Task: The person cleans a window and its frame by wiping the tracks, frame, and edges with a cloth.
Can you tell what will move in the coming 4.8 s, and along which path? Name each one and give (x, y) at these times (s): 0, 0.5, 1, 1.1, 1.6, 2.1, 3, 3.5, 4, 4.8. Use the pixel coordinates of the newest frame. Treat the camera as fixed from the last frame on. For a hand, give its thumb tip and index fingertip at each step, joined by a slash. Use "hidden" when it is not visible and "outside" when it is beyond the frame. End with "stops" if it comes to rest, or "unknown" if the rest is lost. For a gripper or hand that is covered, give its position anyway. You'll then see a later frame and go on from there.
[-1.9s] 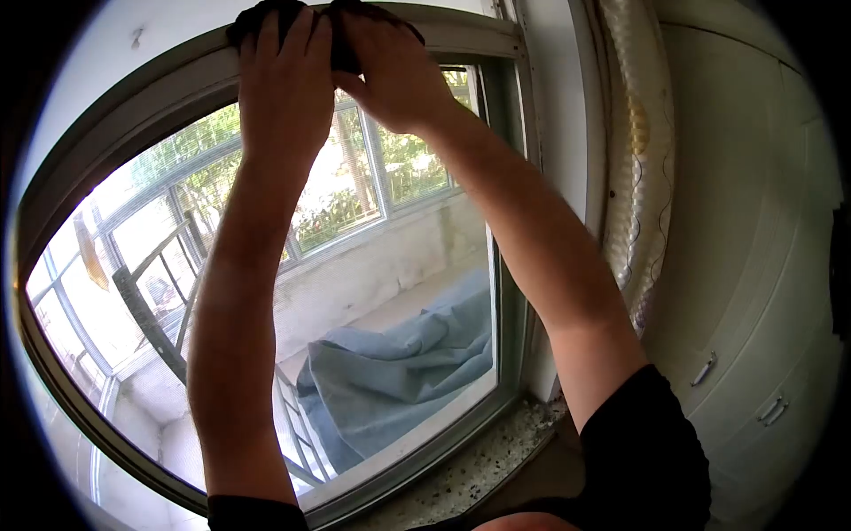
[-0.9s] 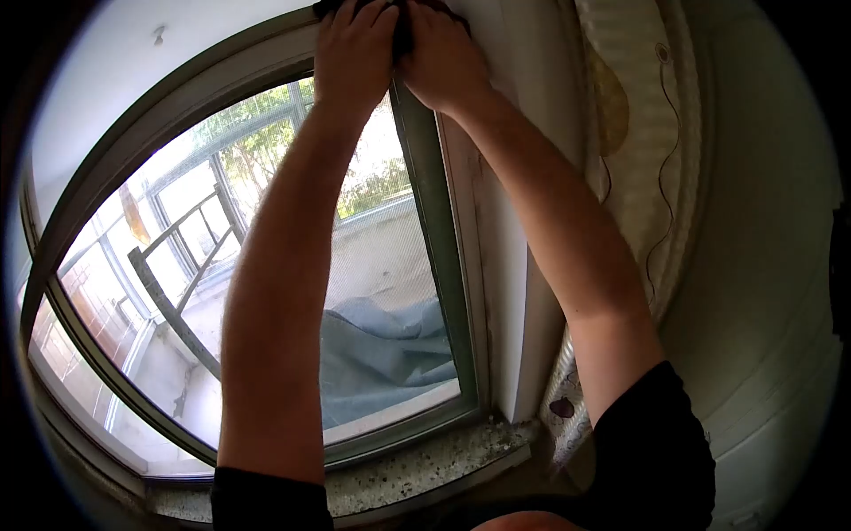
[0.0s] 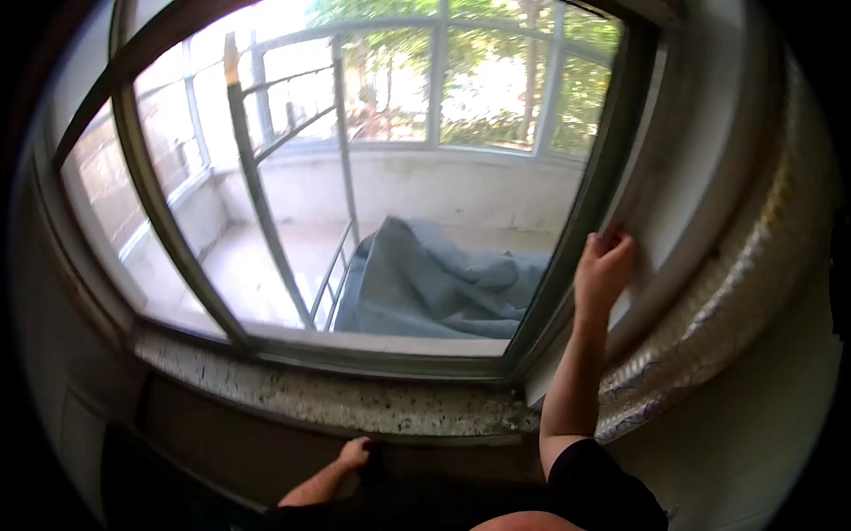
dark red cloth: (374, 461) (333, 464) (257, 457) (244, 444) (197, 405) (174, 394) (254, 442) (274, 409) (253, 357) (258, 342)
sliding window panel: (386, 179) (344, 206) (214, 199) (198, 200) (158, 228) (146, 249) (160, 271) stops
left hand: (369, 452)/(371, 442) (324, 461)/(330, 454) (251, 450)/(253, 445) (240, 441)/(244, 435) (193, 400)/(198, 396) (174, 386)/(183, 387) (247, 433)/(257, 427) (253, 396)/(259, 386) (241, 348)/(247, 347) (244, 368)/(250, 352)
right hand: (595, 234)/(616, 235) (466, 218)/(487, 218) (221, 234)/(227, 217) (201, 241)/(203, 226) (161, 258)/(164, 252) (150, 287)/(146, 276) (267, 444)/(277, 444) (293, 403)/(295, 404) (266, 340)/(267, 343) (272, 348)/(282, 343)

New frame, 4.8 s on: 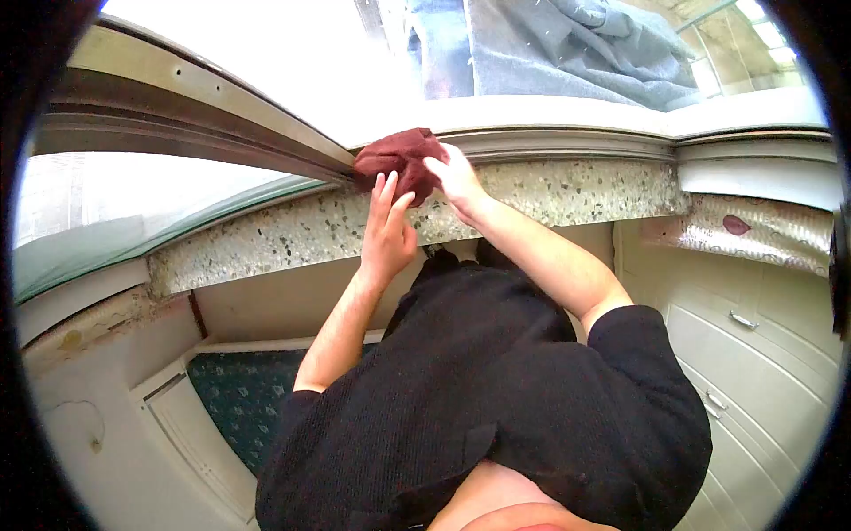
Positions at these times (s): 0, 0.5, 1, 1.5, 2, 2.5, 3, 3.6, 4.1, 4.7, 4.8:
dark red cloth: (399, 161) (412, 158) (460, 152) (599, 148) (647, 157) (617, 154) (474, 157) (361, 174) (367, 177) (375, 171) (383, 172)
left hand: (401, 221)/(411, 190) (408, 182)/(407, 155) (470, 192)/(466, 153) (602, 185)/(610, 149) (662, 187)/(666, 152) (610, 162)/(613, 156) (473, 163)/(471, 160) (385, 192)/(372, 168) (381, 212)/(366, 189) (403, 195)/(382, 164) (421, 194)/(393, 162)
right hand: (425, 159)/(427, 142) (414, 176)/(409, 157) (478, 164)/(476, 153) (617, 159)/(615, 148) (671, 159)/(669, 153) (624, 157)/(626, 159) (493, 160)/(494, 160) (382, 179)/(377, 170) (384, 184)/(371, 162) (403, 174)/(400, 167) (415, 173)/(413, 166)

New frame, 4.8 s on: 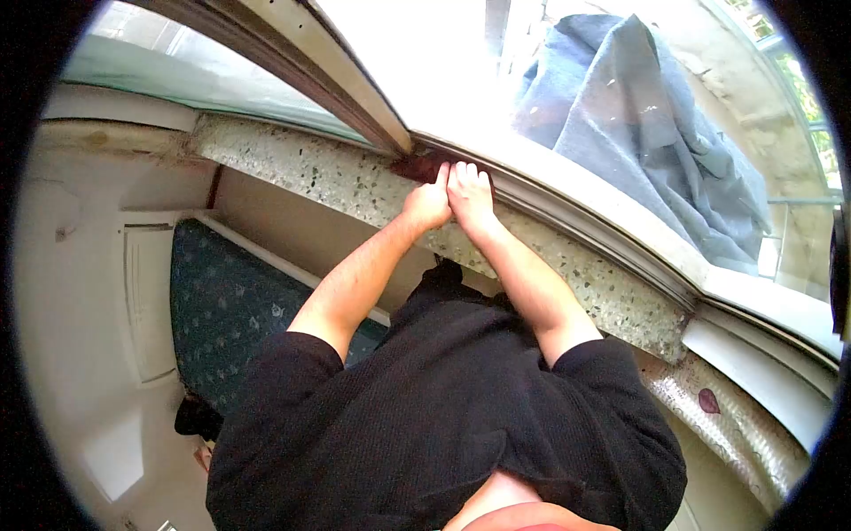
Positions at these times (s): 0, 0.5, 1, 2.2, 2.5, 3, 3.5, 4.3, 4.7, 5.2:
dark red cloth: (428, 166) (558, 223) (683, 305) (430, 156) (432, 156) (496, 194) (646, 278) (659, 307) (630, 297) (522, 211)
left hand: (447, 204)/(441, 163) (558, 261)/(568, 221) (671, 314)/(678, 305) (426, 176)/(425, 165) (423, 179)/(426, 169) (482, 209)/(489, 192) (631, 294)/(643, 277) (648, 310)/(652, 305) (632, 264)/(638, 266) (506, 179)/(526, 184)
right hand: (454, 184)/(456, 176) (581, 240)/(584, 237) (687, 310)/(687, 310) (441, 173)/(442, 172) (437, 173)/(440, 174) (504, 205)/(507, 204) (649, 285)/(650, 286) (652, 318)/(659, 311) (654, 298)/(642, 284) (535, 216)/(544, 201)

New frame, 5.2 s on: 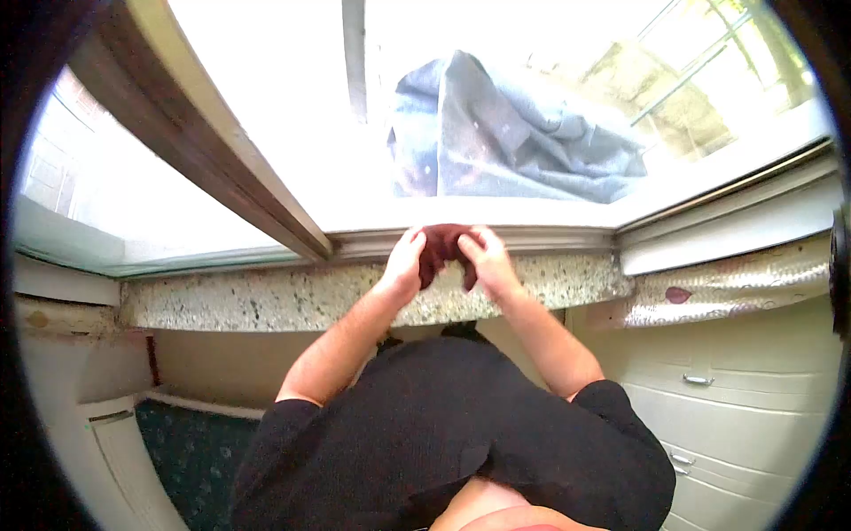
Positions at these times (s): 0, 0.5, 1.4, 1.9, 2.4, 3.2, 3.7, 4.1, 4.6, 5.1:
dark red cloth: (445, 250) (329, 57) hidden hidden hidden (271, 175) (273, 180) (303, 219) (332, 249) (327, 225)
left hand: (422, 232)/(438, 229) (261, 169)/(261, 148) unknown
right hand: (458, 246)/(457, 233) (347, 115)/(305, 89) unknown

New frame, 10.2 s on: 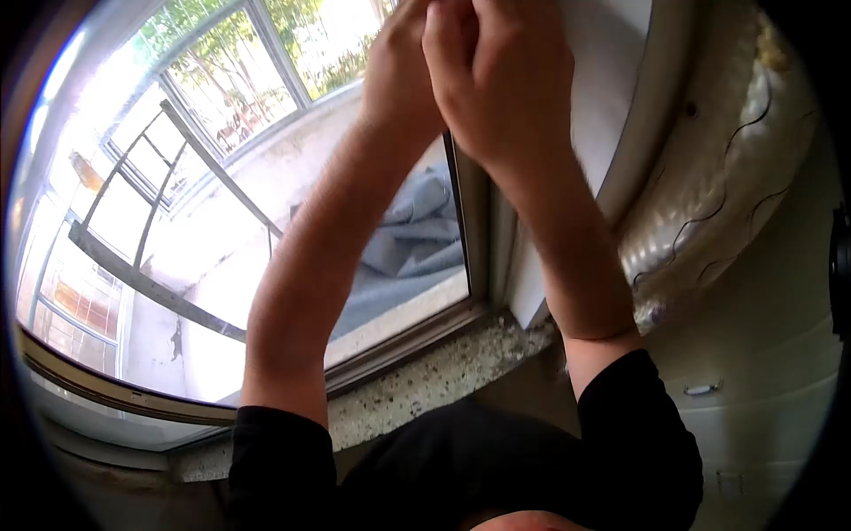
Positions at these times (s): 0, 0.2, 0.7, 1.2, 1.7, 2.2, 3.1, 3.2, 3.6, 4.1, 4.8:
dark red cloth: (467, 27) (472, 127) (476, 295) (479, 296) (453, 304) (420, 322) (261, 407) (256, 409) (258, 409) (308, 386) (445, 315)
left hand: (486, 23)/outside (493, 177)/(496, 145) (483, 326)/(490, 300) (465, 324)/(468, 298) (442, 346)/(440, 337) (427, 342)/(432, 331) (257, 407)/(264, 402) (251, 410)/(261, 405) (254, 407)/(265, 405) (305, 383)/(319, 393) (445, 318)/(444, 323)
right hand: (441, 5)/outside (475, 185)/(483, 140) (472, 322)/(483, 297) (474, 318)/(486, 300) (450, 305)/(460, 297) (427, 325)/(430, 320) (276, 415)/(268, 404) (269, 416)/(260, 404) (268, 418)/(259, 407) (320, 399)/(311, 386) (458, 332)/(450, 311)

